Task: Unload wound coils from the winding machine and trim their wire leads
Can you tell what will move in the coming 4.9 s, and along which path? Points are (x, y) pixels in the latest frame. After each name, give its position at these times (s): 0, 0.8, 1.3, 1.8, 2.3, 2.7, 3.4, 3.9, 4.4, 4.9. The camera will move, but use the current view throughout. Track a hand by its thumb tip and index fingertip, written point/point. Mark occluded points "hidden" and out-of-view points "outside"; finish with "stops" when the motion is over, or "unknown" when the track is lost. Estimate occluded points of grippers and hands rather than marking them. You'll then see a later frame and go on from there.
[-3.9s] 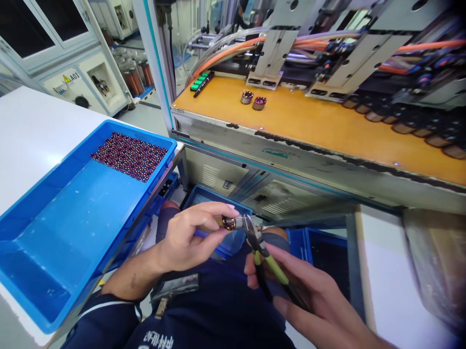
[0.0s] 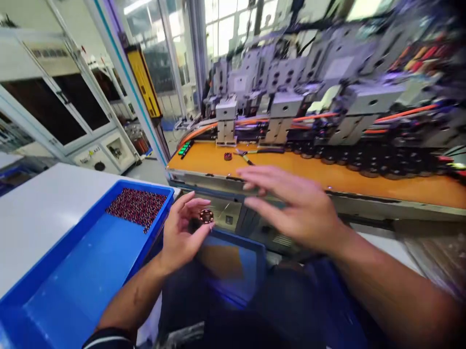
copper-wound ring coil: (206, 216) (225, 254) (231, 264) (236, 269) (238, 278) (242, 291) (237, 276) (234, 283) stops
left hand: (213, 224)/(195, 194) (230, 270)/(212, 228) (232, 281)/(216, 236) (241, 293)/(241, 259) (238, 295)/(242, 269) (243, 307)/(248, 283) (239, 296)/(241, 268) (233, 301)/(236, 267) (233, 306)/(233, 267) (237, 316)/(235, 272)
right hand: (240, 197)/(230, 178) (224, 254)/(236, 262) (237, 261)/(244, 270) (237, 261)/(250, 279) (244, 278)/(262, 287) (236, 285)/(234, 275) (236, 267)/(248, 275) (238, 271)/(246, 288) (234, 277)/(243, 291) (236, 278)/(245, 299)

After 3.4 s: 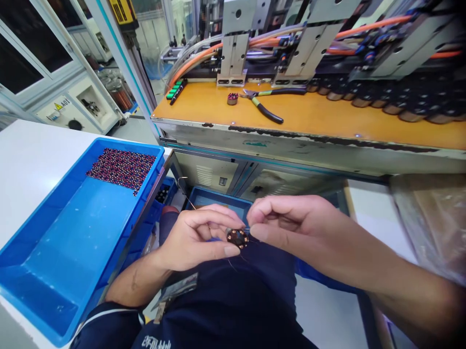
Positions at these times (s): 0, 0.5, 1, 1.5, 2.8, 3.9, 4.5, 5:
copper-wound ring coil: (237, 238) (232, 245) (228, 243) (230, 246) (238, 242) (242, 255) (233, 242) (226, 232)
left hand: (240, 259)/(246, 231) (233, 265)/(239, 230) (234, 272)/(236, 230) (238, 280)/(239, 236) (248, 270)/(252, 233) (224, 249)/(245, 247) (188, 264)/(204, 238) (214, 267)/(220, 234)
right hand: (241, 231)/(251, 236) (241, 234)/(250, 251) (238, 242)/(246, 255) (239, 243)/(249, 263) (260, 239)/(251, 243) (265, 243)/(257, 262) unknown

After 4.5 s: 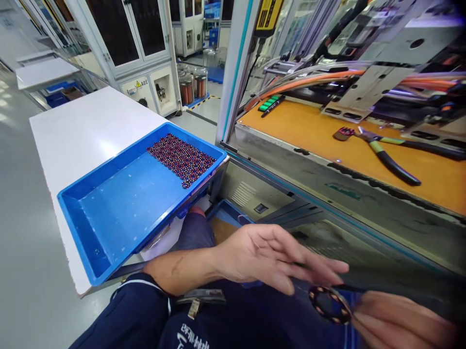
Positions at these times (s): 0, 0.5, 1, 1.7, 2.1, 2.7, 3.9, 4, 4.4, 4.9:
copper-wound ring coil: (348, 300) (340, 283) (355, 310) (353, 317) (342, 289) (365, 302) (353, 274) (360, 278) (372, 273) (368, 282)
left hand: (297, 298)/(296, 272) (330, 319)/(325, 279) (340, 306)/(348, 297) (340, 298)/(344, 298) (336, 321)/(305, 280) (358, 298)/(341, 285) (360, 305)/(357, 268) (352, 283)/(349, 263) (331, 269)/(338, 243) (369, 304)/(395, 283)

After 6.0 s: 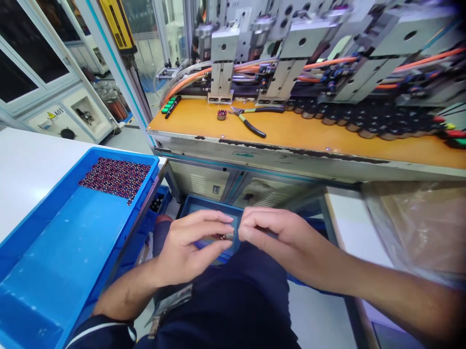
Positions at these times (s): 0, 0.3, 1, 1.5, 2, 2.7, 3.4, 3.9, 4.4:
copper-wound ring coil: (224, 235) (215, 223) (195, 209) (204, 211) (203, 217) (204, 220) (203, 223) (203, 225) (203, 227)
green and black wire cutters: (245, 116) (245, 116) (276, 148) (246, 251) (231, 244) (235, 248) (241, 254) stops
left hand: (229, 245)/(236, 233) (217, 233)/(223, 224) (199, 220)/(199, 208) (206, 221)/(208, 206) (204, 226)/(206, 214) (206, 228)/(209, 217) (204, 237)/(184, 222) (203, 238)/(189, 225) (203, 239)/(190, 225)
right hand: (238, 228)/(250, 248) (252, 151)/(256, 149) (272, 168)/(273, 148) (252, 278)/(237, 238) (240, 272)/(224, 231) (240, 268)/(224, 233) (254, 286)/(233, 241) (253, 287)/(233, 241) (252, 283)/(228, 243)

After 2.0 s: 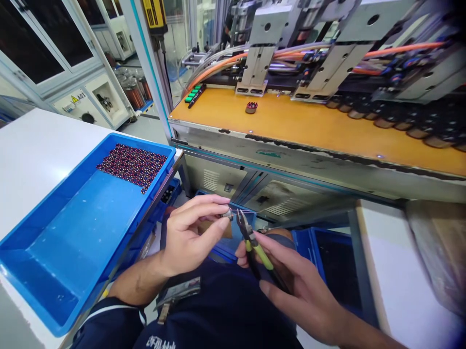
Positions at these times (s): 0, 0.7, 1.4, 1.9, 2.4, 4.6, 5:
copper-wound ring coil: (226, 214) (228, 217) (227, 221) (227, 223) (226, 225) hidden hidden
green and black wire cutters: (254, 247) (259, 252) (265, 259) (263, 260) (264, 261) (286, 116) (296, 111)
left hand: (226, 224)/(232, 211) (228, 226)/(234, 215) (224, 235)/(210, 218) (223, 236)/(215, 221) (224, 237)/(215, 221) (142, 175)/(127, 154) (248, 116)/(240, 88)
right hand: (260, 277)/(249, 232) (261, 273)/(251, 235) (276, 295)/(260, 245) (275, 296)/(261, 245) (274, 291)/(254, 246) (283, 120)/(290, 116) (316, 91)/(322, 83)

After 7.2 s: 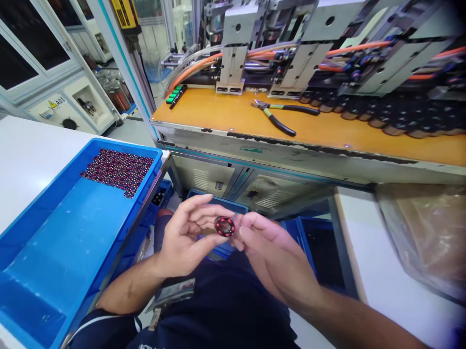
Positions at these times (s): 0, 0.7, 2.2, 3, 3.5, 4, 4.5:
red-wound ring coil: (225, 226) (232, 238) (231, 252) (229, 252) (224, 254) (228, 255) (235, 244)
left hand: (226, 242)/(215, 199) (235, 255)/(237, 229) (233, 277)/(235, 246) (235, 291)/(237, 240) (227, 287)/(232, 246) (229, 286)/(236, 249) (239, 281)/(240, 228)
right hand: (241, 225)/(243, 241) (249, 232)/(264, 250) (244, 245)/(250, 263) (242, 254)/(244, 269) (260, 254)/(253, 249) (244, 259)/(241, 265) (253, 245)/(248, 252)

